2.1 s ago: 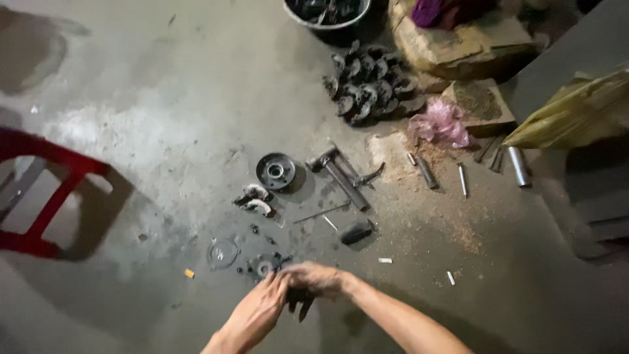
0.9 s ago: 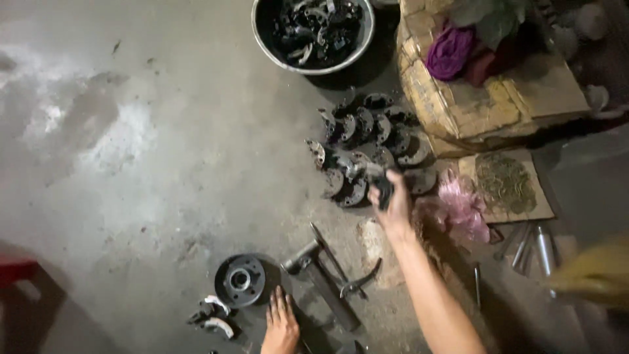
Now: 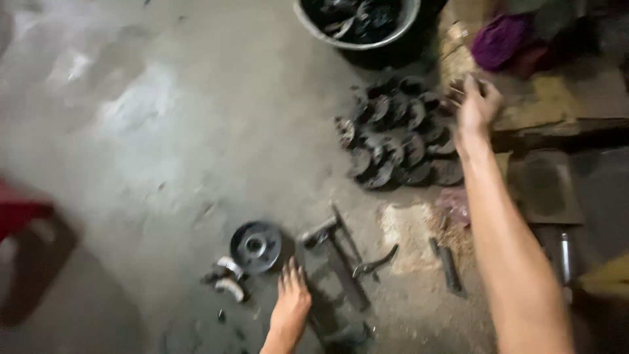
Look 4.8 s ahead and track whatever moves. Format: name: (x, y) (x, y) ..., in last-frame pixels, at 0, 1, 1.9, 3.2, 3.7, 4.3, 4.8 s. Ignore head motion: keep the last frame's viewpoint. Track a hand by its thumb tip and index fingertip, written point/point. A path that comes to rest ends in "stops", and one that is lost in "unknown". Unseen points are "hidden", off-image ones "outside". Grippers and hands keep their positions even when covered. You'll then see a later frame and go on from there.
curved clutch shoe: (230, 287) (230, 287) (226, 322) outside outside outside outside
black pliers: (374, 264) (374, 264) (374, 264) (372, 261) (311, 353) outside outside
left hand: (300, 292)/(297, 267) outside outside outside outside outside outside
right hand: (469, 77)/(466, 72) outside/(257, 343) (237, 328)/(245, 317) (377, 269)/(368, 256) (294, 350)/(301, 331) outside outside

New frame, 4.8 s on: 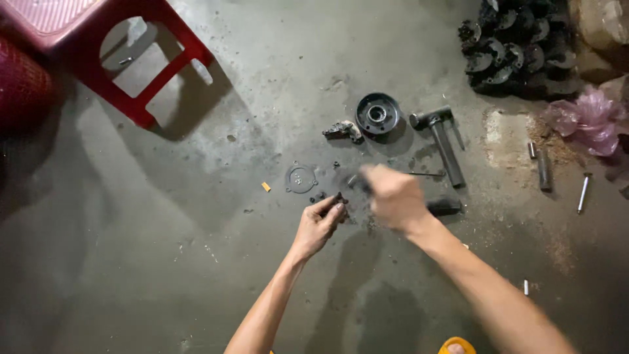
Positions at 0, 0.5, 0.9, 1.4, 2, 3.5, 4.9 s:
curved clutch shoe: (336, 205) (339, 203) (327, 204) (323, 208) (323, 213) (351, 238) (350, 228)
curved clutch shoe: (336, 131) (336, 131) (336, 131) (336, 131) (336, 131) (336, 131) (329, 185)
black pliers: (358, 182) (366, 188) (364, 191) (370, 197) (398, 228) stops
left hand: (340, 207)/(345, 207) (344, 217)/(346, 216) (329, 205)/(329, 196) (316, 201)/(322, 199) (294, 198)/(318, 194) (320, 231)/(315, 225) (317, 186)/(329, 187)
right hand: (372, 183)/(361, 174) (374, 198)/(359, 192) (364, 199)/(363, 199) (373, 205)/(373, 209) (334, 234)/(337, 211) (346, 225)/(349, 222) (355, 184)/(351, 175)

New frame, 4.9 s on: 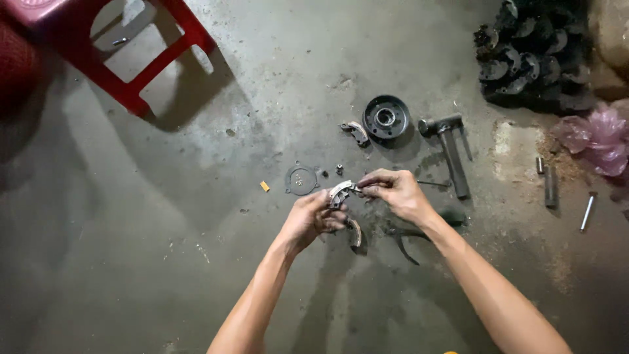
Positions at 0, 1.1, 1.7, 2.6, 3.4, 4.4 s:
curved clutch shoe: (356, 235) (356, 235) (352, 228) (347, 217) (333, 228) (345, 225)
curved clutch shoe: (340, 193) (349, 219) (365, 223) (295, 237) stops
black pliers: (403, 238) (403, 238) (403, 238) (403, 238) (365, 207) (411, 241)
left hand: (324, 191)/(335, 192) (345, 233)/(342, 217) (351, 242)/(358, 233) (348, 218)/(348, 210) (342, 220)/(342, 208) (333, 211)/(342, 206)
right hand: (365, 192)/(361, 182) (353, 209)/(355, 198) (365, 212)/(360, 203) (352, 211)/(349, 210) (361, 212)/(362, 210) (341, 240)/(345, 215)

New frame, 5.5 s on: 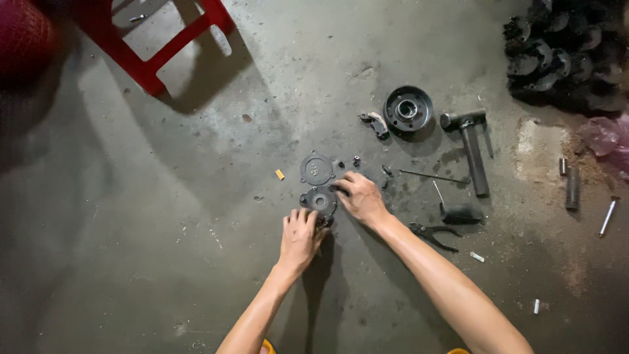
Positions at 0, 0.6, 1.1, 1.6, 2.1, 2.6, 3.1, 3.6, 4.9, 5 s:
round clutch drive plate: (319, 202) (322, 199) (322, 199) (327, 191) (319, 208) stops
curved clutch shoe: hidden (353, 216) (353, 216) (353, 216) (354, 227) (335, 241) stops
curved clutch shoe: (322, 223) hidden hidden (292, 212) (292, 212) (288, 204) (285, 197) (282, 190) hidden hidden
curved clutch shoe: (375, 124) (375, 124) (379, 149) (383, 174) (354, 199) (352, 204) (350, 210) stops
left hand: (326, 233)/(317, 215) (308, 224)/(305, 211) (302, 219)/(304, 205) (345, 200)/(329, 215) (356, 218)/(358, 225) (306, 225)/(309, 206) (301, 206)/(297, 191) (292, 210)/(300, 199) stops
right hand: (337, 192)/(336, 186) (349, 195)/(350, 192) (370, 136)/(368, 132) (389, 163)/(391, 151) (352, 201)/(352, 192) (325, 187)/(324, 182) (358, 182)/(354, 177) (355, 176)/(358, 173) (322, 199)/(324, 196) (320, 200)/(325, 196)

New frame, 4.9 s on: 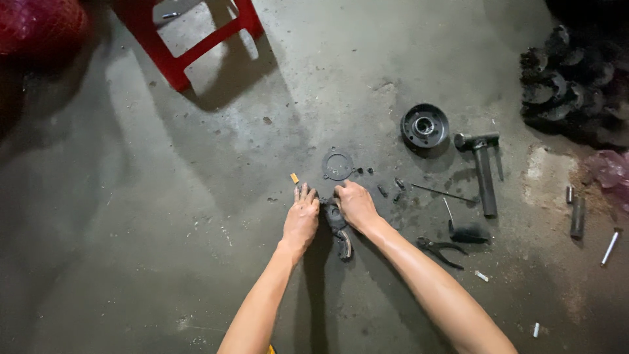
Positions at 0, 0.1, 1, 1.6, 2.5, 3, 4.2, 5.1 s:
round clutch drive plate: (334, 213) (334, 213) (334, 213) (334, 213) (334, 213) (345, 212) stops
curved clutch shoe: hidden hidden (304, 187) (305, 185) (313, 195) (328, 188) (337, 193) (334, 204)
curved clutch shoe: (367, 212) (367, 212) (367, 212) (367, 212) (367, 212) (354, 198) (359, 203) (355, 192)
left hand: (311, 208)/(314, 201) (311, 208)/(314, 199) (311, 205)/(317, 196) (309, 207)/(316, 195) (313, 199)/(295, 187) (320, 198)/(309, 172) (332, 202)/(329, 191) (331, 230)/(326, 192)
right hand: (337, 199)/(340, 197) (336, 201)/(341, 197) (349, 219)/(353, 215) (366, 173)/(366, 160) (331, 218)/(333, 216) (344, 202)/(351, 193) (357, 205)/(367, 204) (360, 204)/(364, 199)

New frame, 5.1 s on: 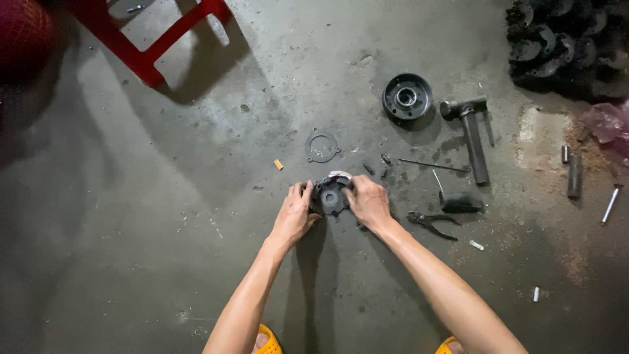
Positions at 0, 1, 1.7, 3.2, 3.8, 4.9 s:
round clutch drive plate: (330, 198) (332, 198) (332, 192) (365, 200) (358, 200) (366, 203)
curved clutch shoe: hidden (352, 200) (349, 185) (398, 187) (390, 186) (399, 200)
curved clutch shoe: (313, 194) hidden (332, 212) (355, 226) stops
curved clutch shoe: (340, 179) (329, 180) (319, 180) (345, 174) (338, 177) (352, 175)
left hand: (318, 220)/(310, 182) (330, 222)/(320, 175) (328, 222)/(315, 183) (373, 240)/(338, 168) (370, 233)/(332, 171) (357, 255)/(331, 163)
right hand: (347, 191)/(351, 186) (358, 191)/(360, 183) (355, 195)/(360, 201) (410, 171)/(370, 161) (396, 175)/(369, 169) (404, 188)/(351, 166)

